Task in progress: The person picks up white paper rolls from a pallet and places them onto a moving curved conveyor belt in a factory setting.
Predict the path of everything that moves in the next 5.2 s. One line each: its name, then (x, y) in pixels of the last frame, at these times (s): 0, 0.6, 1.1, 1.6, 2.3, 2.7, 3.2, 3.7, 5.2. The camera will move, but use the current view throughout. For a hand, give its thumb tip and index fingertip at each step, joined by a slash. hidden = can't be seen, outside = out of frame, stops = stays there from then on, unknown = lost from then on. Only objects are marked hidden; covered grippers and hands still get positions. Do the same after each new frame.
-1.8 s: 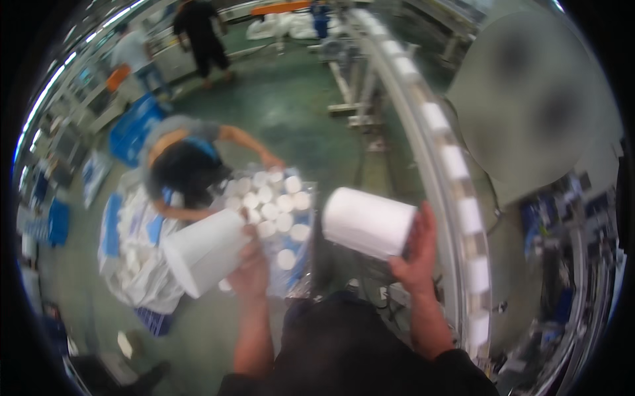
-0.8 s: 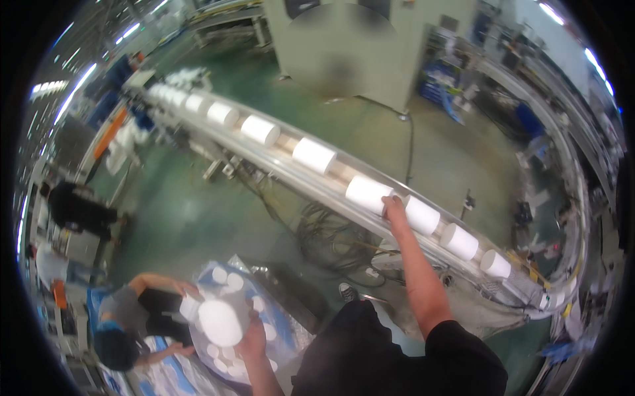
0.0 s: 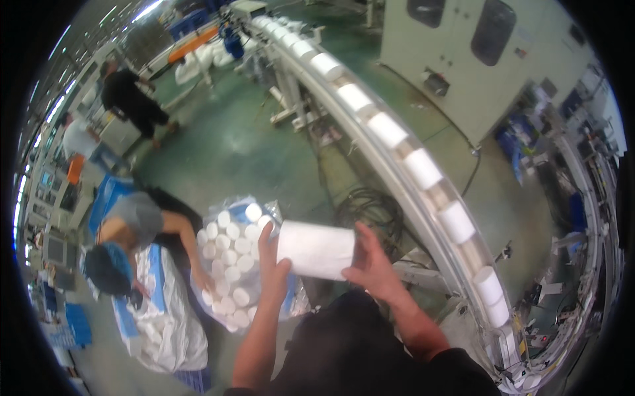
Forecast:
white paper roll: (316, 250) (333, 237) (337, 236) (321, 259) (371, 261) (480, 256) (444, 208) (272, 32) (272, 32)
white paper roll: hidden hidden hidden hidden hidden hidden (256, 286) (256, 286) (307, 210)
white paper roll: hidden hidden hidden hidden hidden hidden (258, 313) (258, 313) (256, 266)
left hand: (289, 259)/(269, 223) (273, 250)/(275, 214) (281, 242)/(287, 217) (284, 242)/(310, 232) (349, 282)/(332, 210) (359, 276)/(345, 226) (310, 307)/(298, 300) (280, 331)/(266, 330) (251, 285)/(242, 283)
right hand: (343, 273)/(359, 225) (367, 256)/(366, 221) (366, 257)/(371, 224) (356, 290)/(355, 268) (401, 271)/(383, 252) (488, 270)/(489, 267) (452, 232)/(458, 221) (284, 294)/(274, 273) (336, 235)/(346, 171)

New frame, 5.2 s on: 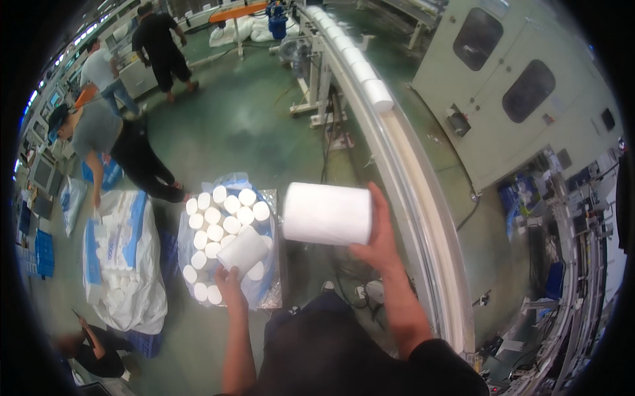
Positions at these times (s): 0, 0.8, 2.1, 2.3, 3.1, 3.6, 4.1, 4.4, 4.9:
white paper roll: (327, 214) (394, 237) (391, 222) (386, 224) (438, 219) (374, 90) (374, 90) (374, 90) hidden
white paper roll: (242, 251) (251, 232) (221, 208) (222, 205) (273, 225) (361, 251) (442, 243) (446, 245) (401, 168)
left hand: (233, 270)/(223, 265) (233, 257)/(230, 234) (230, 244)/(176, 194) (225, 254)/(198, 243) (256, 257)/(218, 214) (328, 256)/(317, 227) (338, 271)/(334, 252) (295, 299)/(286, 287) (241, 319)/(225, 317)
right hand: (347, 245)/(371, 185) (409, 254)/(403, 227) (412, 253)/(401, 220) (410, 255)/(398, 222) (435, 233)/(460, 230) (365, 279)/(380, 246) (438, 259)/(446, 259) (450, 261)/(454, 263) (288, 288)/(288, 264)

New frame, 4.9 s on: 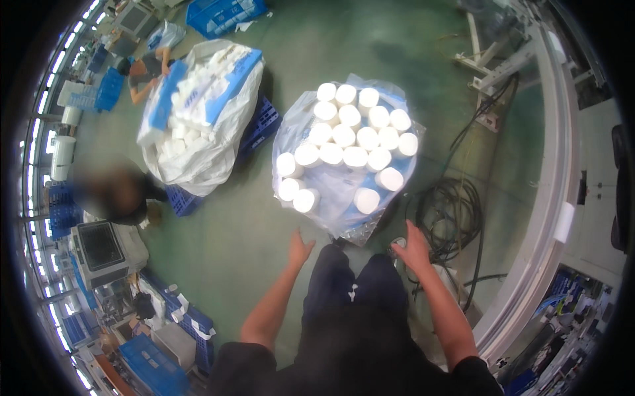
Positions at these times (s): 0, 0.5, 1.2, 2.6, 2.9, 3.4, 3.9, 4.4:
white paper roll: (366, 200) (361, 199) (423, 210) (548, 312) (548, 322) (544, 320) (536, 311) (530, 307)
white paper roll: (306, 200) (303, 198) (323, 221) (484, 261) (509, 281) (520, 278) outside (453, 382)
left hand: (316, 241)/(299, 228) (320, 209)/(298, 200) (325, 231)/(301, 217) (441, 244)/(435, 207) (458, 256)/(468, 217) (458, 244)/(482, 225) (454, 342)/(530, 308) (431, 295)/(502, 235)
right hand: (395, 246)/(410, 221) (361, 215)/(375, 189) (415, 243)/(457, 210) (533, 331)/(536, 292) (534, 334)/(534, 301) (531, 333)/(529, 299) (527, 326)/(519, 293) (523, 327)/(513, 289)

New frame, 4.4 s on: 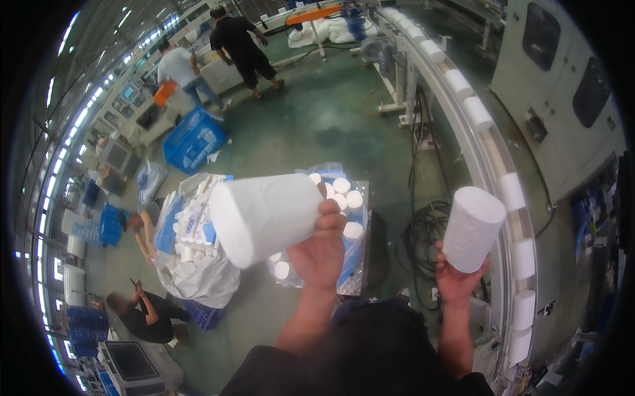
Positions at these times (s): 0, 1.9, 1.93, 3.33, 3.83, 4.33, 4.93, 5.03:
white paper roll: (268, 218) (433, 231) (427, 235) (541, 331) (539, 331) (524, 284) hidden hidden
left hand: (289, 221)/(319, 186) (406, 229)/(392, 194) (401, 230)/(389, 197) (396, 241)/(395, 234) (378, 251)/(377, 244) (324, 310)/(316, 309) (294, 280)/(277, 270) (295, 279)/(278, 269)
right hand: (490, 250)/(453, 231) (444, 259)/(461, 225) (441, 261)/(455, 227) (533, 351)/(537, 339) (535, 349)/(538, 344) (521, 295)/(530, 289) (353, 240)/(358, 220) (356, 243)/(358, 227)

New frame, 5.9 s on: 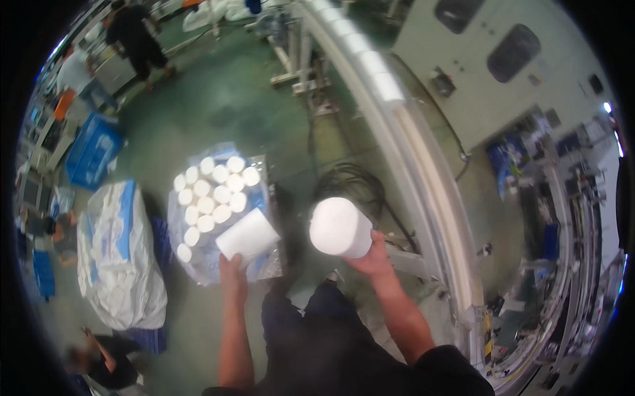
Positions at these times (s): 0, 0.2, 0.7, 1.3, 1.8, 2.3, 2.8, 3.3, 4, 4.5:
white paper roll: (340, 228) (384, 236) (441, 228) (421, 241) (424, 244) (425, 242) (422, 243) (454, 269) (444, 263) (439, 190)
white paper roll: (247, 238) (279, 232) (286, 211) (319, 208) (334, 205) (312, 217) (302, 201) (374, 207) (437, 225) (423, 143)
left hand: (237, 255)/(232, 244) (259, 253)/(258, 230) (265, 237)/(259, 206) (322, 242)/(283, 196) (327, 251)/(283, 191) (277, 246)/(287, 194) (255, 220)/(294, 191) (366, 214)/(366, 195) (446, 219)/(434, 200) (359, 206)/(349, 189)
right hand: (370, 229)/(343, 217) (416, 239)/(384, 219) (449, 257)/(498, 212) (431, 267)/(469, 225) (444, 269)/(468, 232) (451, 267)/(467, 233) (451, 263)/(459, 238) (468, 288)/(462, 281) (459, 280)/(456, 284) (409, 283)/(405, 278)

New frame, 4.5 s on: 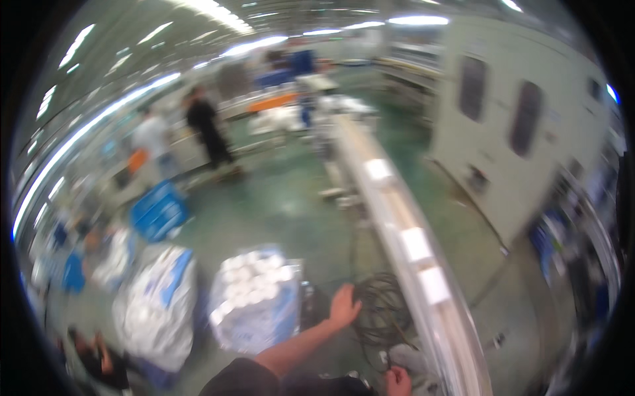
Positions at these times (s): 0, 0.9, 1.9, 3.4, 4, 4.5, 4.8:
white paper roll: (214, 322) (214, 322) (209, 347) (361, 284) (385, 279) (407, 267) (407, 271)
white paper roll: (223, 312) (223, 312) (239, 330) (431, 311) (424, 339) (425, 353) (424, 355)
left hand: (355, 303)/(346, 289) (239, 361)/(225, 356) (218, 354)/(203, 353) (337, 279)/(354, 278) (366, 267)/(390, 273) (385, 291)/(385, 233) (393, 297)/(401, 246)
right hand: (391, 372)/(392, 367) (276, 340)/(279, 327) (246, 334)/(247, 319) (418, 328)/(465, 307) (413, 354)/(459, 337) (420, 367)/(463, 348) (420, 369)/(463, 350)

